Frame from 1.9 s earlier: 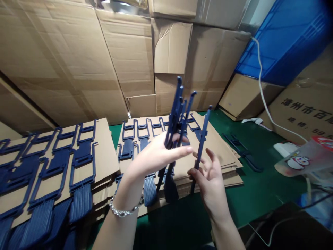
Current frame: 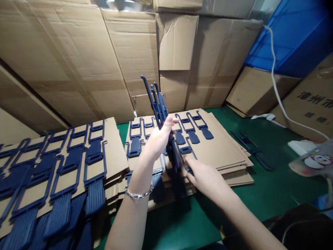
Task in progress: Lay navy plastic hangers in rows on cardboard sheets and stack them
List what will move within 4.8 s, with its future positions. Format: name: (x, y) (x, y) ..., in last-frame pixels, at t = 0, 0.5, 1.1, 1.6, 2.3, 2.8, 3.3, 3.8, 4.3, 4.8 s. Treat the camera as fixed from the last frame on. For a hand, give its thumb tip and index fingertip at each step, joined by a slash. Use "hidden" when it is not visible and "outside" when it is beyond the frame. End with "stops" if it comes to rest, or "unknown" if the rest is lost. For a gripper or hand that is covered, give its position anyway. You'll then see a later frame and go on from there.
navy plastic hanger: (189, 158) (194, 167) stops
navy plastic hanger: hidden (181, 144) (199, 142) (213, 163) (209, 162) (211, 163) stops
navy plastic hanger: hidden hidden hidden hidden hidden (186, 149) (218, 149) (235, 160) (228, 157) (224, 157)
bunch of navy plastic hangers: (165, 127) (174, 126) (148, 127) (155, 125) (159, 127) (179, 127) (176, 131) (163, 123) (163, 125) (200, 142)
left hand: (171, 117)/(178, 121) (185, 121)/(192, 126) (152, 112)/(164, 120) (160, 114)/(172, 120) (162, 112)/(177, 124) (186, 121)/(202, 129) (185, 126)/(191, 140) (175, 120)/(167, 122) (176, 119)/(173, 118) (224, 167)/(222, 154)
right hand: (189, 171)/(183, 157) (182, 154)/(182, 137) (202, 153)/(205, 143) (220, 175)/(221, 164) (212, 172)/(215, 163) (190, 174)/(191, 154) (232, 167)/(220, 161) (248, 172)/(245, 179) (242, 166)/(240, 160) (242, 168)/(244, 156)

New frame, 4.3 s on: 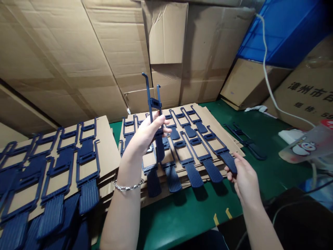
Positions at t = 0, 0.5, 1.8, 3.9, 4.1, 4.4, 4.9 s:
navy plastic hanger: (187, 160) (187, 160) (187, 160) (196, 160) (196, 160) (203, 165) (207, 162)
navy plastic hanger: (204, 156) (204, 156) (204, 156) (208, 155) (208, 155) (214, 159) (217, 157)
navy plastic hanger: (221, 149) (217, 150) (217, 150) (225, 149) (223, 151) (226, 153) (230, 150)
bunch of navy plastic hangers: (157, 122) (195, 137) (255, 143) hidden hidden hidden hidden
cardboard sheet with rows of hangers: (177, 140) (177, 140) (177, 140) (180, 141) (180, 142) (184, 143) (186, 141)
left hand: (166, 114)/(165, 114) (213, 160)/(212, 147) (134, 126)/(130, 125) unknown
right hand: (234, 158)/(232, 152) (233, 160)/(235, 148) (223, 132)/(219, 133) (228, 132)/(225, 130) (226, 135)/(222, 133) (228, 135)/(223, 133) (229, 130)/(225, 131)

